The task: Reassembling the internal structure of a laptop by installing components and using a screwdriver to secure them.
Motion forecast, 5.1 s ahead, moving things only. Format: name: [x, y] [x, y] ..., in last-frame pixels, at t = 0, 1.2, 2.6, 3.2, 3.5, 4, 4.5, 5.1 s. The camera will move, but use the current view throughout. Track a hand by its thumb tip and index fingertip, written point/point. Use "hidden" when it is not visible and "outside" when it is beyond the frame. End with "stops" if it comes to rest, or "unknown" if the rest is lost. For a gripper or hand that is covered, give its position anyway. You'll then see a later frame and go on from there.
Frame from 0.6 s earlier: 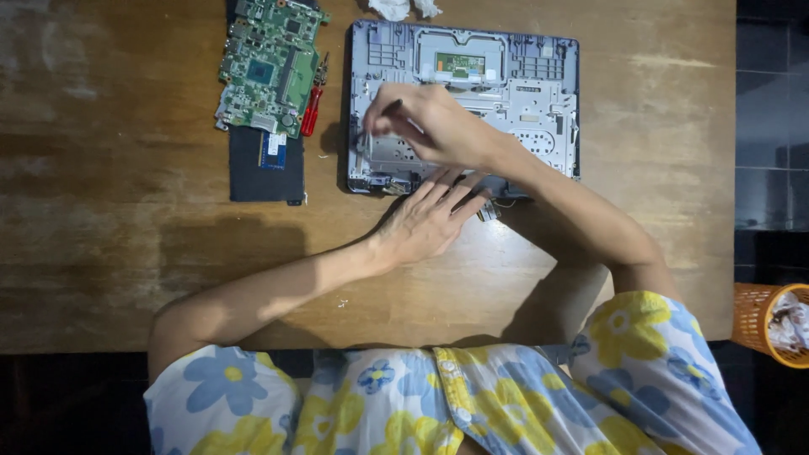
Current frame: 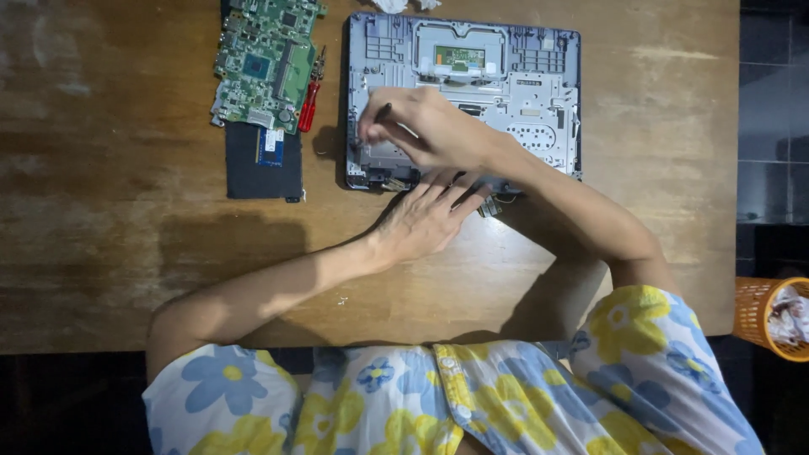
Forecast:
thin black brush: [377, 121] [404, 98] [380, 15] outside outside outside outside [386, 6]
right hand: [366, 135]/[369, 136] [396, 99]/[396, 115] [375, 14]/[375, 23] outside outside/[368, 5] outside outside/[372, 8] [378, 14]/[385, 26]

